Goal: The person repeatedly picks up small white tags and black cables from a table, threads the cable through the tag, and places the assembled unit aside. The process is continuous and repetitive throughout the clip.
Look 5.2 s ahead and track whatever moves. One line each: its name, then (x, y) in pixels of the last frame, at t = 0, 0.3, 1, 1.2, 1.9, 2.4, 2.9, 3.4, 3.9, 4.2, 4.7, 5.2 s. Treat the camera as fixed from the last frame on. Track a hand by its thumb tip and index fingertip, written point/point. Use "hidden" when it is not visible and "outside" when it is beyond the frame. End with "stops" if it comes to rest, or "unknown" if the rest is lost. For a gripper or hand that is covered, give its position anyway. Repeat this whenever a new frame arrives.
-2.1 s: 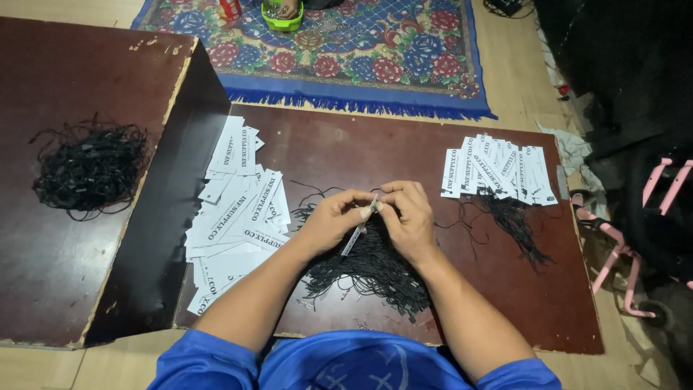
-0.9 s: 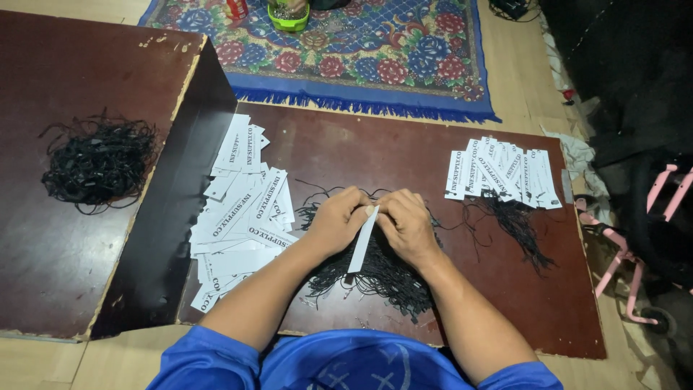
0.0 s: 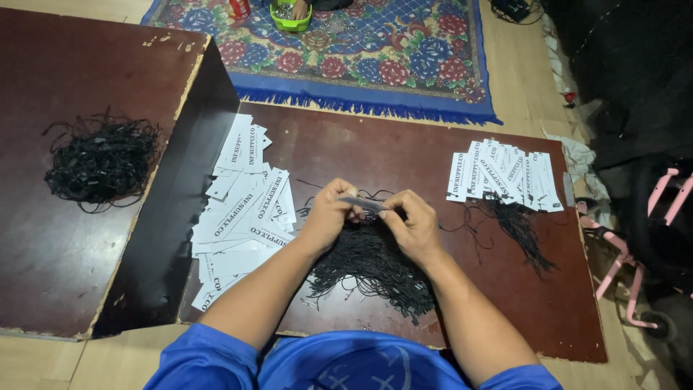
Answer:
white printed paper tag: (364, 204) (363, 191) (375, 183) (377, 179) (386, 173) (387, 171) (398, 164) (464, 151) (520, 163) (515, 172) (507, 172) hidden
thin black string: (366, 217) (373, 212) (374, 203) (377, 204) (377, 198) (384, 205) (389, 203) (447, 204) (502, 210) (485, 215) hidden hidden
left hand: (357, 193)/(357, 199) (354, 190)/(357, 187) (370, 209)/(369, 198) (370, 209)/(367, 209) (350, 192)/(348, 199) (372, 210)/(372, 206) (368, 208)/(361, 211) (395, 254)/(400, 248) (375, 218)/(381, 213) (371, 213)/(378, 209) (359, 200)/(362, 193) (380, 223)/(369, 196)
right hand: (383, 209)/(387, 210) (386, 202)/(387, 199) (390, 202)/(395, 201) (392, 201)/(396, 201) (400, 196)/(403, 195) (400, 195)/(404, 195) (409, 189)/(411, 190) (465, 182)/(468, 181) (534, 196)/(539, 190) (520, 193)/(526, 193) (432, 205)/(431, 200) (422, 211)/(423, 206)

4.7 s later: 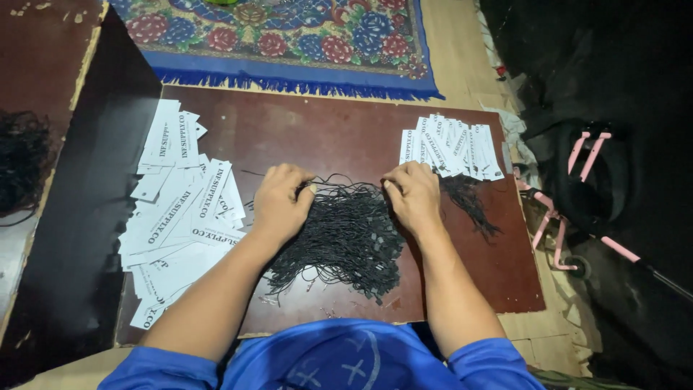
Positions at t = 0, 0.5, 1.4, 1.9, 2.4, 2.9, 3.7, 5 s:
left hand: (313, 186)/(314, 179) (337, 208)/(323, 181) (340, 209)/(338, 179) (340, 209)/(336, 182) (340, 210)/(337, 182) (338, 209)/(337, 183) stops

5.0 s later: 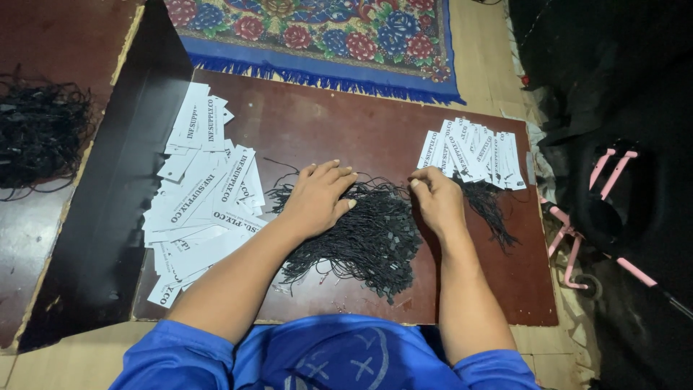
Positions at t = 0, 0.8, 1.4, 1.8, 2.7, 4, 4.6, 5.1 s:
thin black string: hidden hidden (395, 180) (400, 178) (377, 182) (357, 164) (350, 163) (352, 173)
left hand: (353, 202)/(355, 178) (354, 206)/(357, 180) (380, 197)/(383, 171) (392, 182)/(391, 183) (370, 182)/(370, 182) (322, 152)/(319, 155) (316, 143)/(319, 139) (336, 161)/(345, 154)
right hand: (415, 183)/(412, 178) (412, 184)/(415, 182) (407, 178)/(405, 174) (410, 176)/(409, 174) (379, 188)/(381, 173) (391, 180)/(394, 181) (391, 177)/(390, 172) (364, 181)/(358, 171)

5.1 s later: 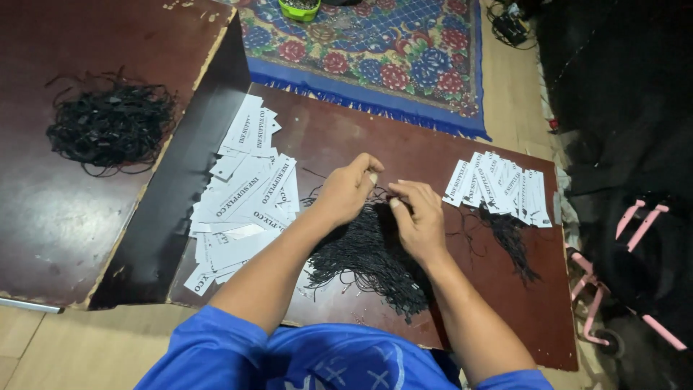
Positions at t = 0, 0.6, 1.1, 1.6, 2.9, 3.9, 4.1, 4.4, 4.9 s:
white printed paper tag: hidden hidden hidden hidden hidden (293, 168) (331, 152) (365, 175) (381, 212)
thin black string: (383, 191) (391, 202) (380, 196) (376, 196) (375, 195) (375, 195) (374, 197) (384, 195) (398, 202)
left hand: (370, 177)/(379, 172) (387, 196)/(400, 173) (353, 165)/(351, 151) (280, 180)/(269, 171) (273, 173)/(266, 168) (292, 183)/(287, 176) (326, 162)/(334, 153) (359, 179)/(370, 165) (386, 208)/(394, 189)
right hand: (394, 199)/(390, 189) (384, 205)/(387, 201) (399, 198)/(396, 200) (396, 199)/(395, 201) (395, 201)/(393, 202) (394, 200)/(392, 201) (392, 200)/(390, 201) (397, 198)/(395, 198) (399, 196)/(398, 200)

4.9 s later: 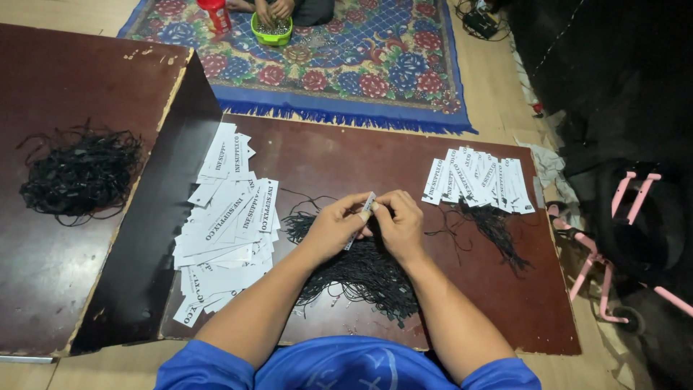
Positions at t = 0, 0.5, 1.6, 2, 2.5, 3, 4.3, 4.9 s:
white printed paper tag: (361, 220) (359, 224) (357, 230) (356, 231) (350, 233) (351, 239) (360, 240) (358, 241)
left hand: (365, 216)/(371, 196) (363, 212)/(371, 198) (365, 216)/(369, 204) (363, 213)/(367, 206) (361, 208)/(367, 208) (358, 210)/(362, 210) stops
right hand: (375, 202)/(375, 207) (372, 205)/(373, 210) (369, 210)/(371, 214) (370, 211)/(371, 215) (367, 211)/(370, 215) stops

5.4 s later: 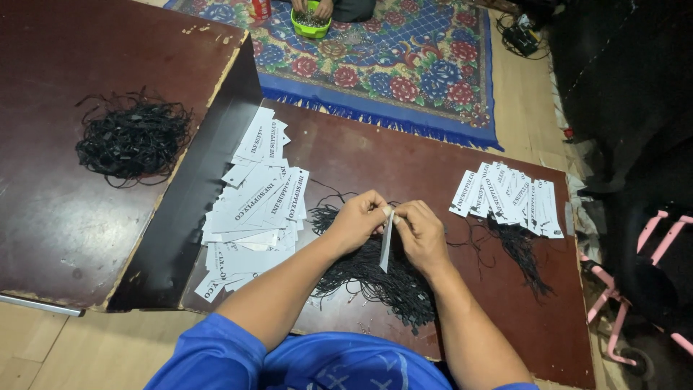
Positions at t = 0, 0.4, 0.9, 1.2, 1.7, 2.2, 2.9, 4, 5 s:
white printed paper tag: (387, 242) (387, 242) (387, 241) (382, 240) (386, 237) (392, 235) (396, 214) (425, 213) (404, 185)
thin black string: (392, 210) (392, 210) (391, 209) (389, 208) (388, 203) (379, 195) (381, 200) (403, 209) (397, 211)
left hand: (387, 211)/(388, 214) (388, 210)/(389, 214) (389, 209)/(389, 214) (388, 207)/(388, 212) (385, 202)/(384, 207) (362, 181)/(363, 184) (338, 163)/(334, 170) (391, 223)/(402, 206) (385, 218)/(384, 224)
right hand: (395, 213)/(393, 219) (394, 214)/(394, 215) (392, 220)/(392, 201) (388, 225)/(391, 201) (391, 219)/(390, 203) (404, 211)/(398, 199) (414, 204)/(418, 200) (421, 210)/(418, 194) (391, 216)/(398, 199)

